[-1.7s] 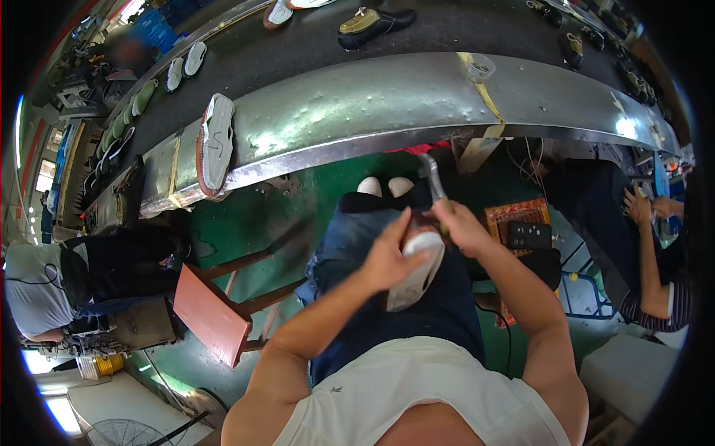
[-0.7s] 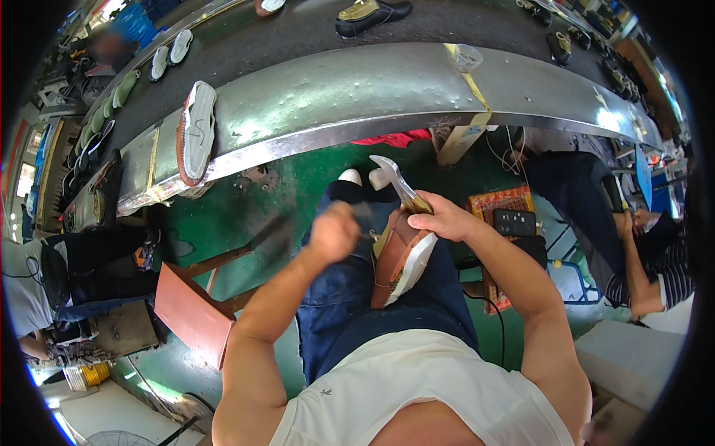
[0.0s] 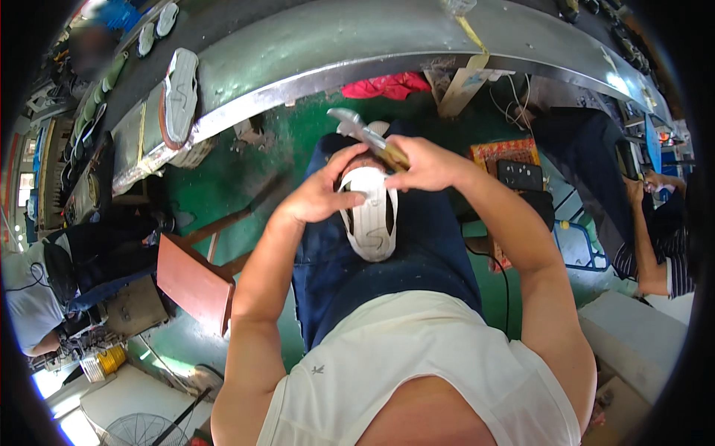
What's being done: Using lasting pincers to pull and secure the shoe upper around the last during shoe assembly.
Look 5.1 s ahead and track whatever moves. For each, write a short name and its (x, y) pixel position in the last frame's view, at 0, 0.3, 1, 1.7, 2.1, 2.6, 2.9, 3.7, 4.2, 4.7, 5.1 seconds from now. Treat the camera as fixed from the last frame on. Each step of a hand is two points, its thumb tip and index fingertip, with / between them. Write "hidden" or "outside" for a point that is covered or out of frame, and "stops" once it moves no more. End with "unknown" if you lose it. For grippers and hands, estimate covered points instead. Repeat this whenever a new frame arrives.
brown leather shoe on last: (369, 210) (365, 210) (359, 213) (360, 212) (361, 212) (365, 209) (364, 209) (363, 209) (385, 222) (390, 240) (395, 241)
metal lasting pincers: (371, 139) (409, 152) (386, 205) (421, 149) (389, 203) (401, 202) (394, 194) (383, 193) (425, 170) (452, 256) (436, 213)
left hand: (362, 203)/(365, 150) (357, 177)/(357, 149) (346, 174)/(345, 152) unknown
right hand: (385, 183)/(383, 160) (411, 181)/(409, 178) (392, 220)/(388, 226) (423, 159)/(413, 167) (398, 225)/(390, 227) (410, 217)/(399, 223) (401, 213)/(394, 218) (408, 218)/(406, 199) (412, 212)/(410, 189) (410, 253)/(418, 235) (412, 237)/(407, 203)

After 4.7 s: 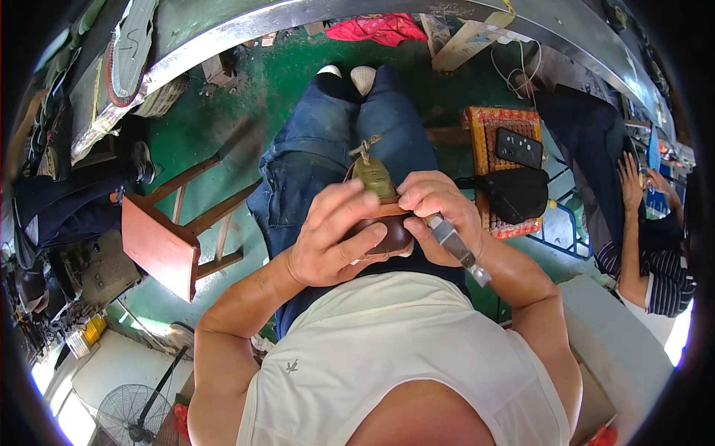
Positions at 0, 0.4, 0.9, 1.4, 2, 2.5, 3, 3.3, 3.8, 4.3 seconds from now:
brown leather shoe on last: (378, 212) (383, 213) (377, 146) (378, 164) (380, 162) (377, 151) (385, 150) (382, 151) (379, 152) (372, 142)
metal lasting pincers: (452, 242) (438, 184) (421, 111) (425, 147) (395, 175) (393, 163) (407, 160) (423, 156) (401, 137) (438, 157)
left hand: (383, 250)/(385, 226) (383, 251)/(389, 210) (365, 141)/(357, 119) (359, 190)/(371, 151) (350, 157)/(370, 151) (340, 148)/(346, 141) (365, 162)/(366, 132) (369, 166)/(377, 132) (370, 182)/(367, 146) (345, 193)/(331, 136)
right hand: (400, 230)/(414, 212) (404, 209)/(402, 166) (390, 158)/(398, 140) (417, 177)/(412, 159) (429, 201)/(433, 185) (413, 187)/(414, 169) (423, 178)/(423, 162) (435, 175)/(436, 169) (410, 158)/(421, 156) (440, 166)/(431, 172)

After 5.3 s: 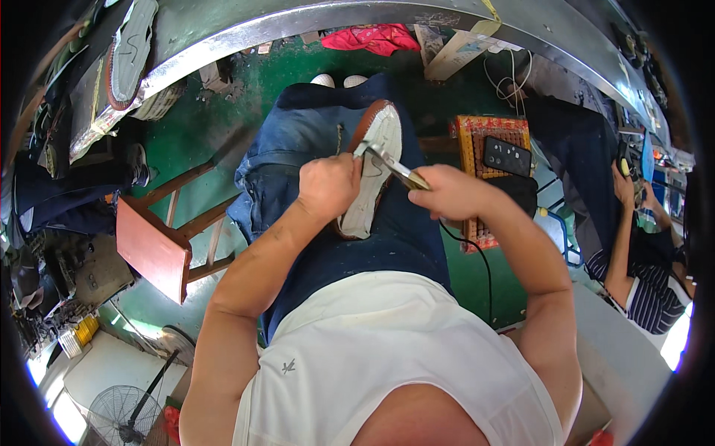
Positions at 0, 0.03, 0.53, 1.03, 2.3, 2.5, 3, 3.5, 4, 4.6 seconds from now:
brown leather shoe on last: (371, 169) (372, 169) (360, 167) (363, 169) (360, 171) (359, 169) (366, 169) (367, 168) (322, 136) outside
metal lasting pincers: (397, 168) (399, 170) (380, 163) (397, 181) (374, 194) (378, 194) (383, 223) (402, 171) (415, 171) (405, 156)
left hand: (357, 160)/(346, 169) (360, 161)/(348, 171) (345, 135)/(361, 138) (368, 140)/(368, 137) (377, 150)/(367, 142) (375, 148)/(365, 140) (369, 180)/(346, 140) (358, 204)/(334, 163) (285, 158)/(292, 128) outside
right hand: (409, 193)/(412, 191) (409, 191)/(412, 194) (387, 186)/(398, 186) (399, 189)/(391, 200) (399, 204)/(401, 191) (397, 207)/(401, 199) (415, 234)/(417, 225) (412, 197)/(422, 207) (414, 168)/(410, 185) (411, 157)/(405, 176)

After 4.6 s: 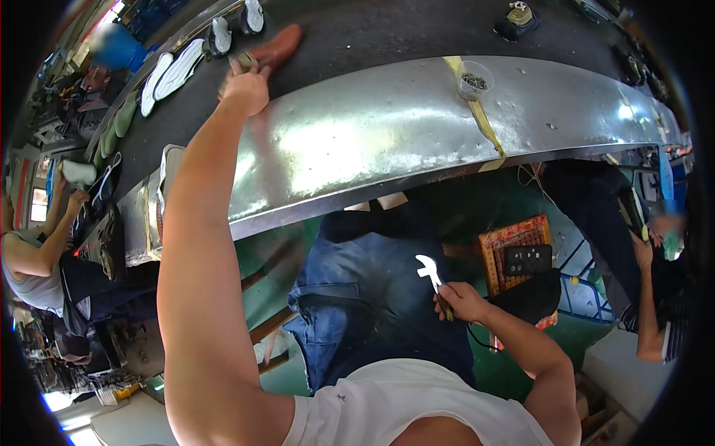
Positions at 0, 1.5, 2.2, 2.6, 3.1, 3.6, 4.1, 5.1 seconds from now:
brown leather shoe on last: (170, 173) (371, 315) (366, 316) (369, 323) (390, 362) (396, 368) (398, 347) (400, 295)
metal lasting pincers: (436, 283) (395, 316) (391, 306) (417, 313) (440, 388) (432, 364) (396, 288) (433, 262)
left hand: (256, 77)/(260, 61) (353, 295)/(350, 263) (347, 297)/(346, 274) (359, 326)/(351, 301) (391, 397)/(390, 389) (401, 400)/(398, 385) (405, 373)/(382, 340) (380, 325)/(393, 291)
right hand: (441, 284)/(437, 300) (403, 336)/(394, 330) (402, 322)/(403, 305) (415, 346)/(411, 328) (403, 388)/(404, 368) (405, 373)/(401, 351) (388, 323)/(390, 311) (430, 291)/(433, 277)

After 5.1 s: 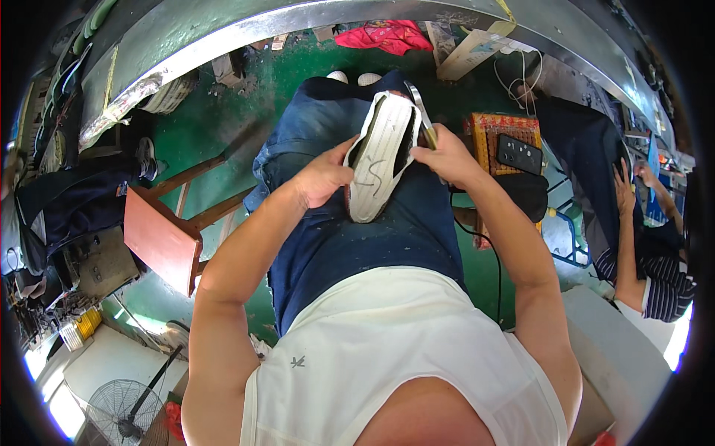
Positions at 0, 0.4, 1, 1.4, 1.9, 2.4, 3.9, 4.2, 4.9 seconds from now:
brown leather shoe on last: (382, 156) (389, 156) (377, 152) (381, 149) (382, 151) (379, 148) (378, 135) (354, 113) (373, 164)
metal lasting pincers: (423, 120) (401, 176) (384, 181) (399, 149) (411, 156) (412, 111) (395, 154) (441, 140) (406, 168)
left hand: (360, 180)/(376, 145) (379, 190)/(371, 152) (335, 148)/(354, 146) (355, 151)/(355, 136) (366, 165)/(375, 133) (369, 165)/(378, 133) (359, 186)/(348, 136) (354, 106)/(319, 63) (348, 150)/(352, 141)
right hand: (418, 152)/(420, 140) (431, 193)/(420, 168) (401, 200)/(405, 191) (426, 168)/(417, 138) (430, 171)/(428, 156) (419, 130)/(423, 137) (399, 178)/(403, 179) (439, 154)/(429, 156) (415, 193)/(422, 193)

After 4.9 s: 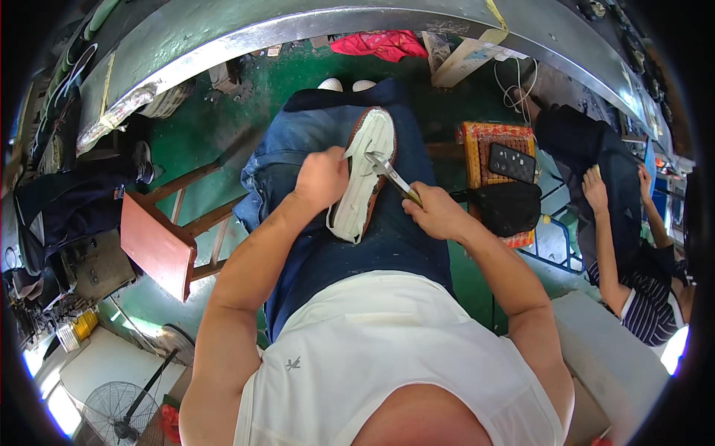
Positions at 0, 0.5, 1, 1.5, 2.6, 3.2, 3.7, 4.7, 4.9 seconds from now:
brown leather shoe on last: (363, 174) (372, 174) (361, 168) (367, 171) (260, 157) (285, 189) (363, 168) (373, 174) (369, 171)
metal lasting pincers: (395, 178) (398, 172) (379, 173) (425, 175) (398, 187) (393, 186) (448, 169) (387, 190) (391, 194)
left hand: (338, 160)/(343, 151) (360, 163)/(349, 171) (352, 144)/(355, 135) (371, 147)/(366, 138) (223, 116)/(273, 96) (222, 142)/(285, 135) (365, 132)/(365, 131) (346, 183)/(345, 169) (350, 181)/(345, 164)
right hand: (404, 203)/(412, 203) (414, 195)/(418, 192) (383, 198)/(392, 202) (434, 190)/(426, 197) (428, 205)/(410, 168) (422, 205)/(416, 181) (446, 195)/(443, 196) (419, 210)/(427, 199) (410, 207)/(414, 197)

